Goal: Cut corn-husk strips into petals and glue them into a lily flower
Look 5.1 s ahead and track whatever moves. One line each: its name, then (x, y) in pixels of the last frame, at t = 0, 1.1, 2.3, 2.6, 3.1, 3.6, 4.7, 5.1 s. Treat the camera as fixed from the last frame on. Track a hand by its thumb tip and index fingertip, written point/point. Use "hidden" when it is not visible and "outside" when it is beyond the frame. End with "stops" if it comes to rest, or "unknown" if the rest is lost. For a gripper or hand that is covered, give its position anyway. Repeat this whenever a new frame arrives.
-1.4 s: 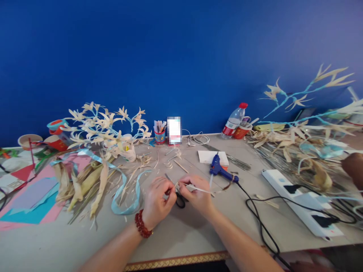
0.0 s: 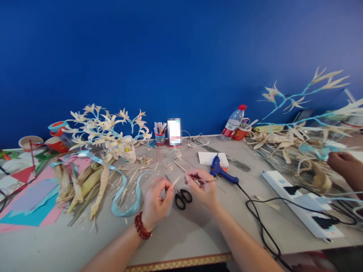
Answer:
pale corn-husk strip: (176, 181) (182, 186) (179, 181) (181, 182) (180, 179) (179, 185) stops
left hand: (171, 187)/(172, 193) (174, 188)/(174, 195) (171, 185)/(171, 193) (172, 187)/(172, 195) (172, 183)/(173, 191) (175, 187)/(173, 197) (179, 189)/(177, 189) (178, 188)/(176, 190)
right hand: (188, 178)/(186, 177) (180, 184)/(178, 187) (180, 183)/(177, 180) (178, 183)/(178, 187) (183, 185)/(178, 173) (180, 186)/(181, 185) (182, 184)/(186, 186) (186, 179)/(191, 182)

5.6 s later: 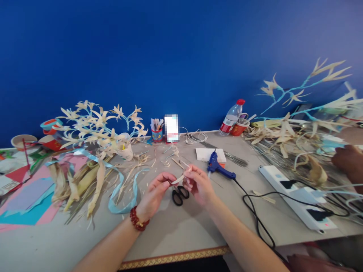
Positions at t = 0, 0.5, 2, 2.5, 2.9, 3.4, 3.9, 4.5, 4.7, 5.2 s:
pale corn-husk strip: (178, 180) (180, 182) (152, 176) (152, 178) (155, 182) (155, 180) (152, 174) (154, 174) (155, 173) (157, 172)
left hand: (169, 182)/(174, 181) (175, 187)/(175, 188) (149, 172)/(148, 171) (150, 174)/(148, 174) (152, 175)/(151, 176) (154, 176)/(152, 177) (152, 175)/(152, 177) (157, 177)/(158, 183) stops
right hand: (184, 173)/(190, 176) (184, 174)/(190, 176) (179, 203)/(178, 194) (184, 207)/(185, 197) (180, 209)/(184, 199) (179, 207)/(185, 198) (183, 209)/(191, 198) (179, 201)/(182, 197) (179, 202)/(183, 197) (177, 203)/(181, 198)

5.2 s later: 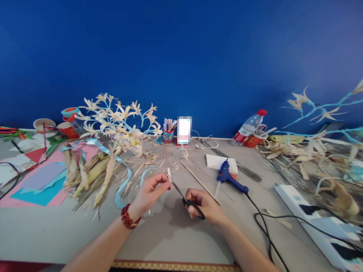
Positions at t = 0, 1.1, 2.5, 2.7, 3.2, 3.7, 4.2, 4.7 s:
pale corn-husk strip: (169, 175) (168, 176) (168, 178) (169, 181) (176, 187) (183, 198) (185, 202) (171, 182)
black-handled scissors: (185, 199) (184, 199) (183, 199) (185, 194) (190, 188) (194, 187) (193, 186) (181, 199)
left hand: (170, 181)/(169, 187) (170, 182)/(169, 190) (170, 181)/(169, 185) (170, 180)/(170, 184) (176, 187)/(175, 189) (184, 199)/(181, 200) (185, 200)/(182, 205) (171, 183)/(171, 186)
right hand: (188, 210)/(190, 205) (185, 210)/(192, 206) (181, 209)/(190, 205) (184, 204)/(190, 202) (184, 202)/(189, 191) (188, 199)/(194, 190) (187, 198)/(192, 191) (180, 211)/(184, 204)

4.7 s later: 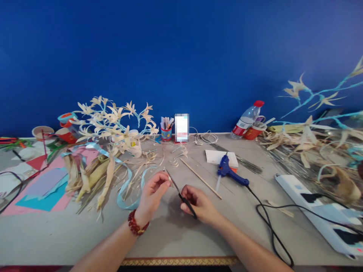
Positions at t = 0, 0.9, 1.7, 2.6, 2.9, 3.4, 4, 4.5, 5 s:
pale corn-husk strip: (170, 180) (169, 181) (170, 184) (173, 196) (171, 190) (176, 190) (175, 188) (175, 186) (177, 184)
black-handled scissors: (181, 196) (181, 196) (186, 194) (183, 205) stops
left hand: (170, 181)/(170, 184) (169, 181)/(169, 186) (169, 180)/(169, 186) (175, 191)/(178, 194) (171, 181)/(176, 192) (172, 188)/(173, 192) (173, 188)/(175, 189) (167, 184)/(170, 185) (163, 182)/(165, 186)
right hand: (180, 207)/(185, 201) (179, 207)/(187, 203) (185, 202)/(193, 197) (177, 190)/(173, 191) (178, 188)/(178, 190) (179, 190)/(180, 193) (179, 189)/(181, 192) (184, 188)/(184, 191) (184, 187)/(184, 191)

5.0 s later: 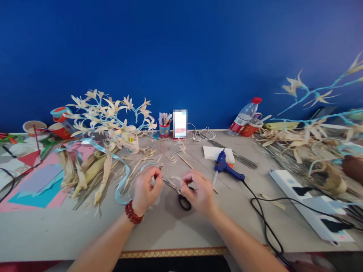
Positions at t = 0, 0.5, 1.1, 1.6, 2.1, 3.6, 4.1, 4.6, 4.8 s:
left hand: (161, 177)/(163, 181) (164, 178)/(165, 183) (164, 178)/(167, 183) (164, 179)/(167, 182) (172, 184)/(174, 189) (170, 183)/(173, 188) (170, 182)/(172, 188) (168, 181)/(169, 186) (171, 182)/(173, 187)
right hand: (182, 182)/(182, 186) (180, 183)/(181, 187) (182, 181)/(183, 186) (181, 182)/(182, 187) (176, 185)/(177, 187) (177, 183)/(176, 186) (177, 184)/(176, 182) (183, 178)/(181, 178) (176, 183)/(176, 185)

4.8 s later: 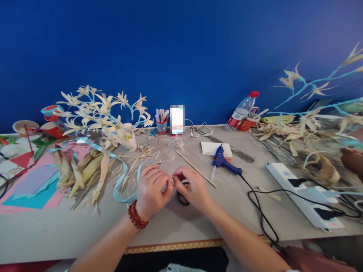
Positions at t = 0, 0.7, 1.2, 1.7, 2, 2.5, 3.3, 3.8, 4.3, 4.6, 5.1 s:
pale corn-husk strip: (172, 181) (174, 182) (173, 181) (174, 178) (173, 176) (170, 177) (173, 179) (171, 181) (170, 179) (173, 181) (173, 192)
left hand: (169, 179)/(171, 184) (170, 180)/(172, 185) (169, 179)/(172, 184) (165, 177)/(170, 177) (167, 179)/(172, 171) (170, 176)/(170, 177) (172, 178)/(170, 180) (170, 177)/(169, 180) (167, 174)/(165, 179) (168, 178)/(169, 182) (171, 187)/(169, 192)
right hand: (174, 179)/(174, 181) (178, 178)/(178, 182) (174, 179)/(173, 182) (181, 173)/(178, 178) (177, 179)/(178, 180) (173, 182)/(174, 185) (175, 182)/(176, 186) (173, 183)/(175, 187) (176, 182)/(175, 182) (174, 183)/(177, 186) (176, 192)/(181, 193)

